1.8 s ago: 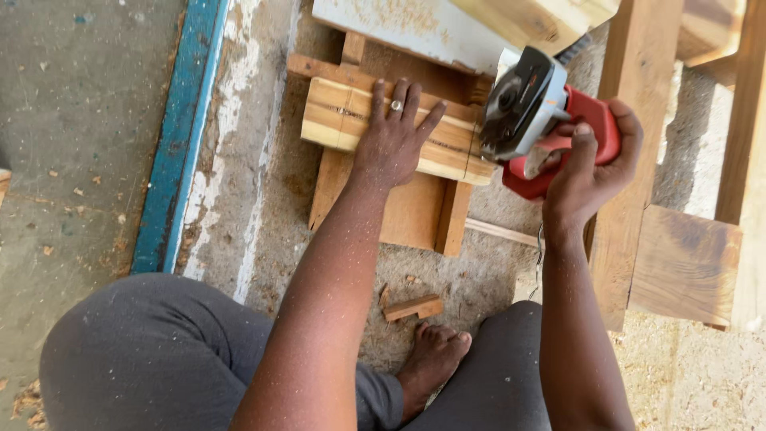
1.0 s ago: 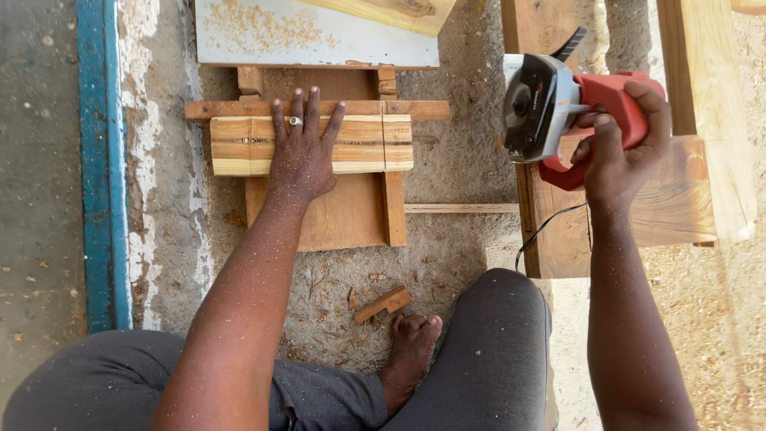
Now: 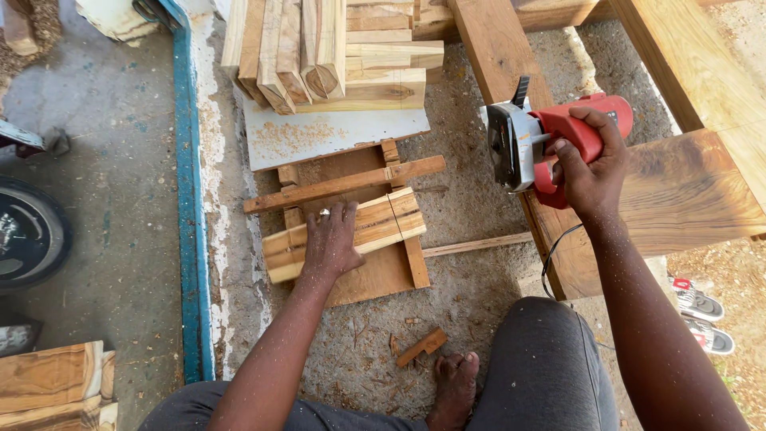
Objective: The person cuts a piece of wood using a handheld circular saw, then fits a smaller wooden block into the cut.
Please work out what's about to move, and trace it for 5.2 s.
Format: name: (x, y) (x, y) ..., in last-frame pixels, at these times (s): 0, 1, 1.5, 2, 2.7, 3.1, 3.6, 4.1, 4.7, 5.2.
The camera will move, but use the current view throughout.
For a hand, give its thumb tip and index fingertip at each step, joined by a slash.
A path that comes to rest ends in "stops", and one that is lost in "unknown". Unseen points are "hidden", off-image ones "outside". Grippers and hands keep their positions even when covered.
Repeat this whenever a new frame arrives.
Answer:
red handheld circular saw: (551, 144) (545, 150) (492, 200) (430, 244) (421, 231) (416, 221) (416, 215) (412, 202) (409, 184) (406, 154)
pale striped wooden plank: (345, 235) (343, 215) (346, 214) (347, 213) (346, 212) (346, 210) (346, 210) (346, 209) (344, 210) (339, 213)
left hand: (360, 261)/(349, 200) (367, 219)/(363, 228) (367, 243)/(343, 179) (347, 228)/(346, 178) (350, 225)/(346, 176) (354, 226)/(347, 176) (354, 226)/(347, 176) (356, 225)/(347, 175) (358, 223)/(346, 173) (341, 227)/(345, 186)
right hand: (561, 142)/(573, 114) (562, 151)/(571, 123) (516, 191)/(526, 163) (443, 255)/(451, 232) (437, 241)/(445, 221) (434, 231)/(442, 211) (434, 223)/(440, 205) (429, 208)/(435, 191) (427, 187)/(430, 170) (428, 151)/(434, 127)

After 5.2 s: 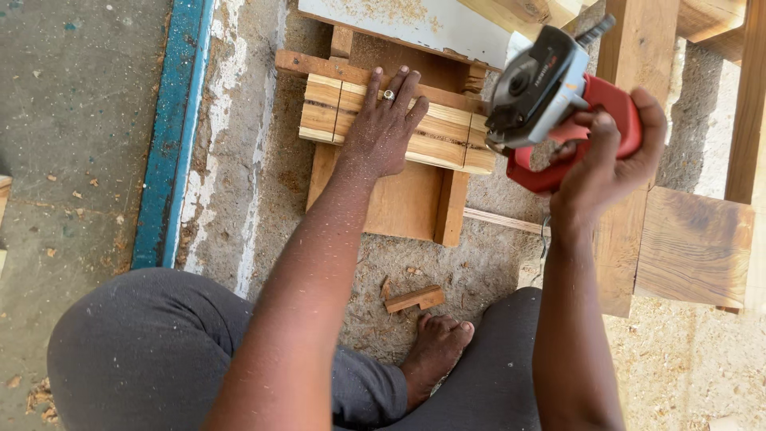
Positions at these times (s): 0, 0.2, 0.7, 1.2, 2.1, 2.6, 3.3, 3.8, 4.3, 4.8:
red handheld circular saw: (565, 105) (624, 159) (651, 224) (544, 222) (521, 212) (521, 206) (520, 196) (518, 183) (520, 172) (521, 149)
left hand: (390, 142)/(424, 94) (393, 157)/(408, 123) (400, 180)/(425, 99) (382, 150)/(423, 98) (386, 144)/(420, 97) (386, 137)/(420, 94) (388, 138)/(420, 93) (387, 136)/(420, 91) (388, 132)/(420, 89) (392, 132)/(420, 89)
right hand: (603, 119)/(633, 93) (670, 186)/(706, 163) (692, 244)/(732, 217) (557, 240)/(585, 211) (543, 232)/(565, 212) (544, 228)/(566, 208) (544, 219)/(563, 203) (544, 208)/(564, 192) (547, 194)/(567, 178) (555, 168)/(574, 147)

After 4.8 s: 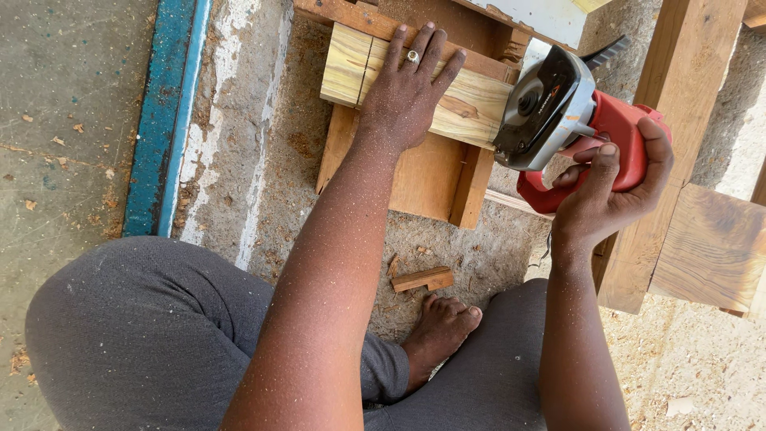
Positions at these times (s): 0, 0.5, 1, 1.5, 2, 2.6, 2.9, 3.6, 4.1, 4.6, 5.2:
red handheld circular saw: (577, 125) (636, 88) (697, 160) (694, 148) (684, 148) (688, 151) (687, 152) (693, 143) stops
pale striped wooden plank: (421, 89) (425, 93) (421, 83) (428, 101) (433, 114) (431, 118) (433, 117) (427, 189) (447, 262) (427, 253) (435, 199)
left hand: (421, 95)/(461, 48) (408, 104)/(454, 51) (404, 114)/(456, 43) (407, 125)/(443, 75) (420, 132)/(446, 99) (418, 136)/(449, 97) (420, 136)/(451, 97) (442, 151)/(426, 156) (436, 211)/(461, 262) (381, 205)/(421, 205) (295, 236)/(351, 134)
right hand: (612, 149)/(639, 127) (703, 108)/(743, 78) (762, 181)/outside (750, 167)/outside (738, 165)/outside (746, 170)/outside (748, 172)/outside outside (480, 319)/(480, 272) (460, 350)/(470, 284) (495, 220)/(501, 158)

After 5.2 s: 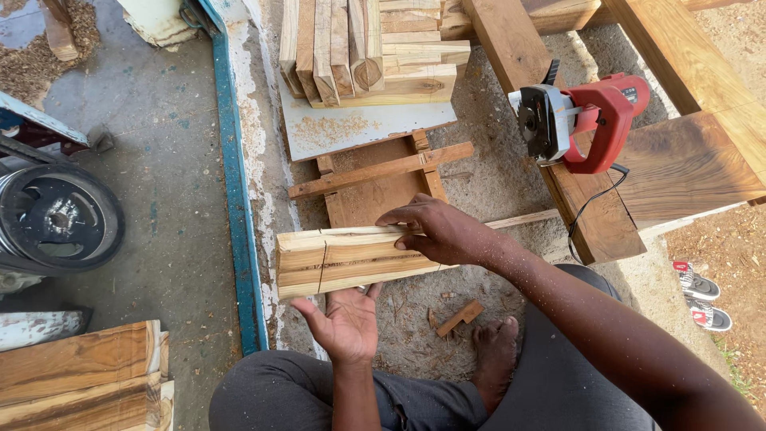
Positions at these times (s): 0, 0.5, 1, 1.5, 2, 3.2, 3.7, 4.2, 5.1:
pale striped wooden plank: (365, 257) (439, 289) (431, 336) (387, 282) (382, 243) (396, 235) (391, 235) stops
small notched brown wooden block: (460, 318) (460, 318) (460, 318) (460, 318) (444, 329) (416, 301) (409, 287) (411, 304) (436, 337)
left hand: (296, 304)/(323, 254) (352, 312)/(381, 261) (390, 274)/(372, 262) (338, 295)/(315, 279) (399, 310)/(356, 298) (389, 200)/(363, 190) (383, 202)/(356, 192) (381, 195)/(354, 186) (379, 196)/(354, 191)
right hand: (397, 248)/(381, 220) (430, 261)/(409, 274) (426, 302)/(419, 315) (450, 239)/(451, 237) (459, 326)/(450, 312) (409, 315)/(415, 291) (400, 298)/(410, 278) (400, 312)/(410, 290) (431, 340)/(437, 330)

